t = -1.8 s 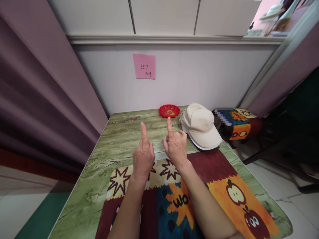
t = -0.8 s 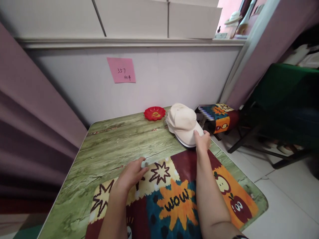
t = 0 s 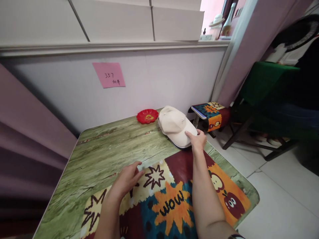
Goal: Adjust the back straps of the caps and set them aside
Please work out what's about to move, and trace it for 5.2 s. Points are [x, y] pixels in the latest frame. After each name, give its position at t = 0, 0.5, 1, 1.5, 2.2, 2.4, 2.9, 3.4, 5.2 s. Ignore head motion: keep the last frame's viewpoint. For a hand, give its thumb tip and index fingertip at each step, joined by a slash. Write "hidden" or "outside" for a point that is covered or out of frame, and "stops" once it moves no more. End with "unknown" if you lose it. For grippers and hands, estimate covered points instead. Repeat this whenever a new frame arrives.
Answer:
beige baseball cap: [175, 125] [175, 125] [177, 124] [177, 117] [126, 154] [131, 165] [130, 171] [128, 172] [122, 167]
left hand: [144, 170]/[143, 166] [151, 155]/[147, 151] [171, 125]/[162, 124] [163, 116]/[159, 115] [112, 159]/[107, 149] [119, 159]/[115, 150] [127, 159]/[131, 157] [129, 162]/[129, 156] [103, 157]/[102, 155]
right hand: [187, 132]/[196, 130] [192, 130]/[196, 129] [193, 129]/[196, 129] [196, 121]/[195, 121] [153, 146]/[147, 141] [156, 142]/[149, 136] [138, 155]/[139, 158] [136, 154]/[137, 159] unknown

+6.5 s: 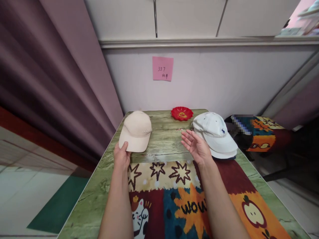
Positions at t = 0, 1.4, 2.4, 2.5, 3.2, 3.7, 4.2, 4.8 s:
beige baseball cap: [136, 131] [126, 141] [124, 143] stops
white cap with blue pony logo: [214, 132] [214, 129] [213, 124] [212, 120] [239, 111] [178, 126] [185, 143] [176, 160]
left hand: [128, 142]/[124, 138] [123, 146]/[112, 146] [140, 135]/[134, 131] [155, 136]/[151, 133] [174, 143]/[174, 142] [156, 117]/[160, 114] [179, 131]/[176, 130] [168, 148]/[173, 142]
right hand: [191, 132]/[188, 131] [225, 138]/[240, 140] [232, 134]/[234, 133] [231, 133]/[233, 131] [235, 133]/[236, 129] [204, 142]/[202, 135] [200, 133]/[199, 130] [179, 136]/[181, 145]

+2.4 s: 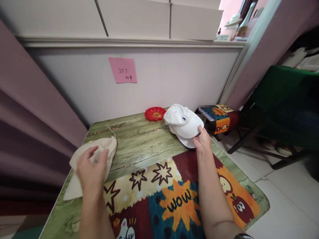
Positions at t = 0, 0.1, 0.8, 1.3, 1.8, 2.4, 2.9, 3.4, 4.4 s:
white cap with blue pony logo: [182, 120] [181, 117] [199, 106] [148, 131] [157, 147] [145, 169] [143, 181] [140, 185] [142, 179]
left hand: [108, 151]/[100, 148] [125, 147]/[121, 145] [147, 149]/[148, 148] [120, 127]/[126, 123] [146, 137]/[144, 136] [137, 159]/[143, 150] [137, 159]/[139, 157] [125, 161]/[126, 167] [125, 206]/[128, 195]
right hand: [199, 126]/[200, 125] [197, 125]/[198, 123] [201, 125]/[200, 121] [177, 139]/[174, 133] [172, 132]/[171, 129] [147, 142]/[152, 151] [144, 149]/[148, 157] [152, 148]/[156, 154] [163, 146]/[159, 145]

